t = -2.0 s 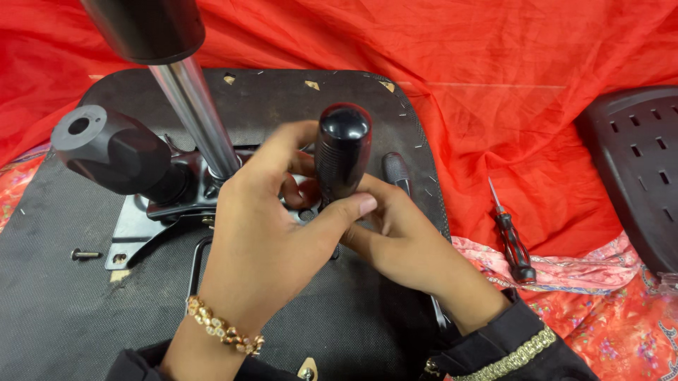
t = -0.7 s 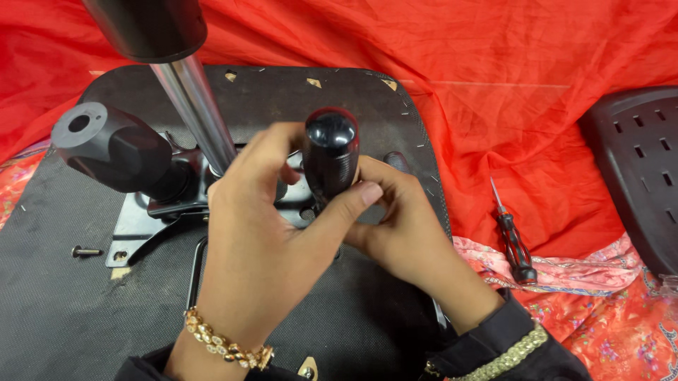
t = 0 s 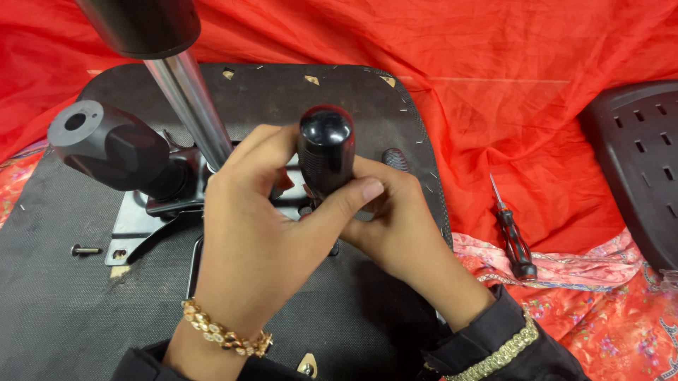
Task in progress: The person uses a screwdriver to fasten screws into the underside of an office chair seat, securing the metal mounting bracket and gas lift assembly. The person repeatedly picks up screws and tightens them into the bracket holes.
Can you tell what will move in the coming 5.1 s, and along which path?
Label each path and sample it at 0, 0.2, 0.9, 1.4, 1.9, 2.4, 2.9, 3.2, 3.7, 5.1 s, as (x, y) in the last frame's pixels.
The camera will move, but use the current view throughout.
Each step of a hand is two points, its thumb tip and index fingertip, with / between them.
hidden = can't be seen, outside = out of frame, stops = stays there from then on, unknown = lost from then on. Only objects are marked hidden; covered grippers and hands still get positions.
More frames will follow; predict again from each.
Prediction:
large black ribbed-handle screwdriver: (327, 175) (346, 168) (325, 164) (330, 174) (357, 169) (360, 156) (372, 155) (345, 148) (311, 165) (365, 158)
left hand: (367, 185)/(342, 152) (366, 183)/(332, 124) (354, 185)/(314, 104) (368, 196)/(353, 154) (384, 215)/(366, 143) (361, 179)/(353, 141) (376, 185)/(350, 139) (367, 171)/(359, 125) (361, 184)/(323, 134) (364, 197)/(358, 154)
right hand: (323, 218)/(317, 173) (314, 203)/(323, 158) (315, 206)/(325, 182) (325, 205)/(328, 178) (345, 219)/(333, 184) (330, 252)/(319, 221) (334, 247)/(335, 232) (334, 243)/(332, 227) (331, 244)/(327, 222) (342, 214)/(330, 192)

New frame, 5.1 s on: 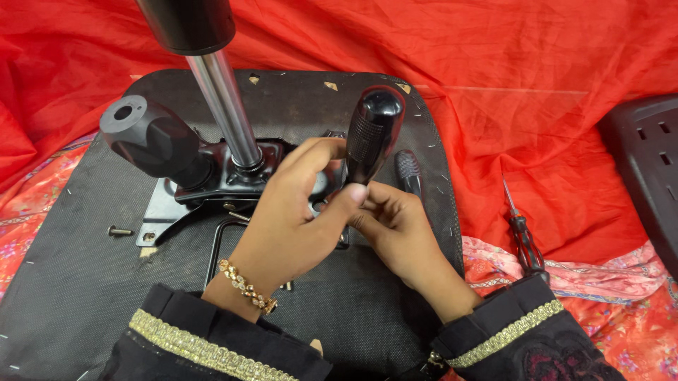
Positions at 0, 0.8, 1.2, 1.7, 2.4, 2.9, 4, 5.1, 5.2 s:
large black ribbed-handle screwdriver: (366, 157) (338, 158) (360, 159) (360, 159) (358, 166) (369, 171) (435, 174) (512, 220) (519, 219)
silver pan-head screw: (239, 216) (239, 216) (239, 216) hidden hidden hidden hidden (156, 266) (139, 269)
left hand: (362, 191)/(356, 151) (359, 189)/(339, 130) (363, 184)/(345, 140) (367, 170)/(348, 115) (276, 232)/(294, 220) (279, 256)/(298, 237) (282, 238)/(288, 221) (172, 253)/(154, 244) (155, 256)/(138, 250)
right hand: (344, 210)/(334, 189) (335, 205)/(331, 179) (350, 203)/(336, 161) (330, 198)/(333, 147) (326, 205)/(342, 165) (324, 199)/(354, 174) (391, 176)/(404, 185) (462, 209)/(464, 213) (463, 205)/(465, 209)

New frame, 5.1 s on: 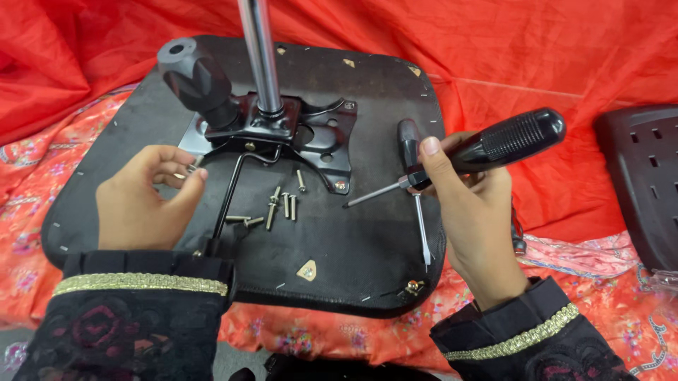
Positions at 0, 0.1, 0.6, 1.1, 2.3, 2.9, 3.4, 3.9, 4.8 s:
large black ribbed-handle screwdriver: (466, 157) (470, 155) (375, 136) (274, 128) (193, 79) (214, 89) (188, 81) (153, 71) (185, 91)
silver pan-head screw: (191, 169) (177, 172) (176, 171) (163, 165) (174, 158) (147, 142) (146, 143) (141, 137) (157, 144)
left hand: (200, 172)/(186, 164) (186, 174)/(173, 168) (184, 175)/(187, 160) (182, 167)/(188, 158) (199, 169)/(199, 160) stops
right hand: (429, 146)/(431, 152) (429, 142)/(432, 148) (344, 119)/(350, 128) (235, 117)/(251, 119) (161, 88)/(188, 85) (182, 101)/(201, 97) (160, 96)/(179, 91) (130, 95)/(159, 68) (151, 115)/(174, 108)

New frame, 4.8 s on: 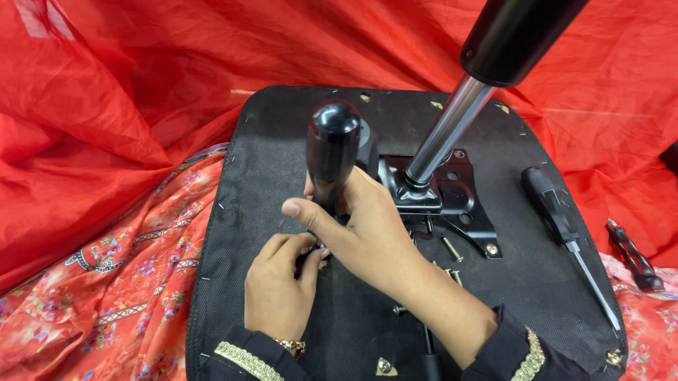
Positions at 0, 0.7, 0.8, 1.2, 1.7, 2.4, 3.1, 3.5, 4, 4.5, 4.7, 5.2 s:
large black ribbed-handle screwdriver: (329, 175) (341, 160) (335, 161) (349, 171) (326, 175) (346, 184) (312, 167) (313, 161) (321, 159) (324, 154) (327, 159) (329, 157)
left hand: (319, 251)/(313, 242) (319, 250)/(314, 240) (316, 250)/(314, 236) (324, 252)/(314, 235) (311, 252)/(315, 237) (327, 224)/(316, 166) (340, 186)/(311, 156) (339, 183)/(316, 138) (346, 184)/(332, 136) (350, 185)/(330, 137) (347, 183)/(333, 140) (347, 188)/(326, 127)
right hand: (293, 209)/(312, 195) (320, 187)/(318, 182) (313, 193)/(314, 183) (306, 203)/(319, 194) (303, 218)/(302, 183) (293, 225)/(338, 202) (305, 210)/(314, 168) (308, 213)/(304, 170) (314, 207)/(319, 182) (317, 204)/(315, 167) (306, 212)/(319, 165) (316, 232)/(318, 220)

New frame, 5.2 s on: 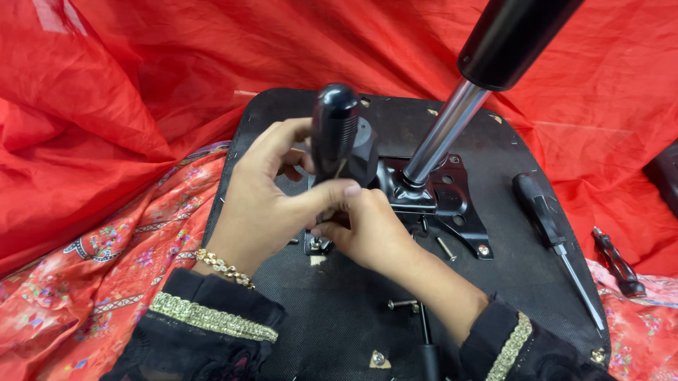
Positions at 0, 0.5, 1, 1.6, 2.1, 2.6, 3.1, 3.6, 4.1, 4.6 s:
large black ribbed-handle screwdriver: (329, 158) (335, 160) (327, 151) (335, 153) (324, 152) (347, 156) (311, 157) (332, 154) (329, 148) (314, 147)
left hand: (346, 186)/(328, 128) (349, 188)/(331, 140) (344, 191)/(329, 141) (343, 188)/(331, 152) (343, 204)/(332, 159) (334, 198)/(339, 161) (346, 206)/(327, 174) (338, 206)/(327, 176) (335, 201)/(324, 166) (319, 200)/(313, 159)
right hand: (315, 230)/(317, 218) (304, 238)/(323, 222) (314, 233)/(327, 227) (309, 233)/(331, 226) (313, 227)/(322, 217) (311, 225)/(313, 202) (316, 235)/(325, 225) (315, 231)/(313, 214) (317, 225)/(332, 216) (318, 231)/(326, 223)

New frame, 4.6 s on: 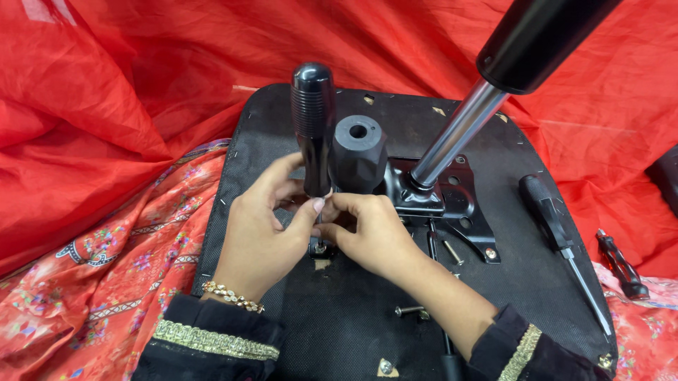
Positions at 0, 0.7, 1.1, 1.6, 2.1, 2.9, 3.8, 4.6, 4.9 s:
large black ribbed-handle screwdriver: (316, 145) (305, 150) (323, 159) (314, 154) (308, 147) (322, 158) (342, 152) (343, 152) (326, 151)
left hand: (320, 201)/(315, 159) (325, 202)/(311, 174) (336, 213)/(327, 172) (332, 208)/(325, 172) (328, 204)/(322, 169) (335, 210)/(331, 180) (335, 200)/(330, 166) (333, 202)/(329, 170) (342, 206)/(325, 164)

